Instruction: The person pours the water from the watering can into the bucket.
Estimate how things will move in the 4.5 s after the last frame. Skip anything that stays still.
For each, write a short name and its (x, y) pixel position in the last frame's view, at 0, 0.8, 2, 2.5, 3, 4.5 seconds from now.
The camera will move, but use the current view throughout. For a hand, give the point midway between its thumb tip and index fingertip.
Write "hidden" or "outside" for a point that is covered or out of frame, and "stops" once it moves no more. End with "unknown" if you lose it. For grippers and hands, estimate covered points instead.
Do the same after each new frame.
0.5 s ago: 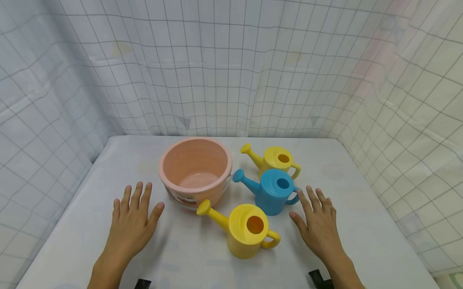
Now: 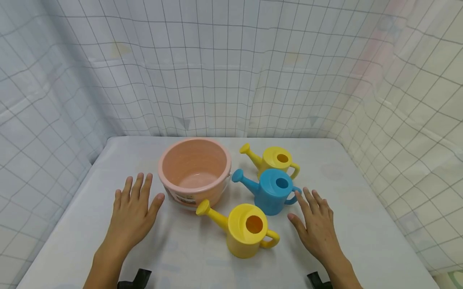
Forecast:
left hand: (148, 184) (153, 171) unknown
right hand: (284, 204) (281, 208) (265, 224) (261, 227) (259, 228) (258, 231)

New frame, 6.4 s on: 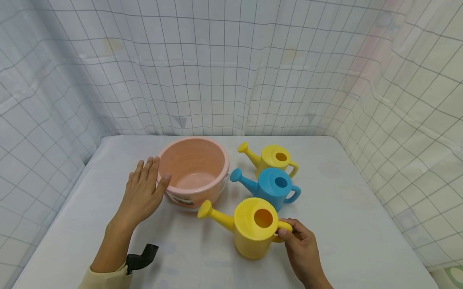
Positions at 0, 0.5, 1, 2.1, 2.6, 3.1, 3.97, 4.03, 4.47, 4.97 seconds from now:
yellow watering can: (254, 229) (263, 219) (269, 201) (266, 165) (265, 154) (262, 147) (255, 140) (255, 139) stops
right hand: (271, 223) (281, 212) (289, 197) (289, 158) (285, 144) (280, 134) (268, 123) (267, 123) (262, 121) (259, 119)

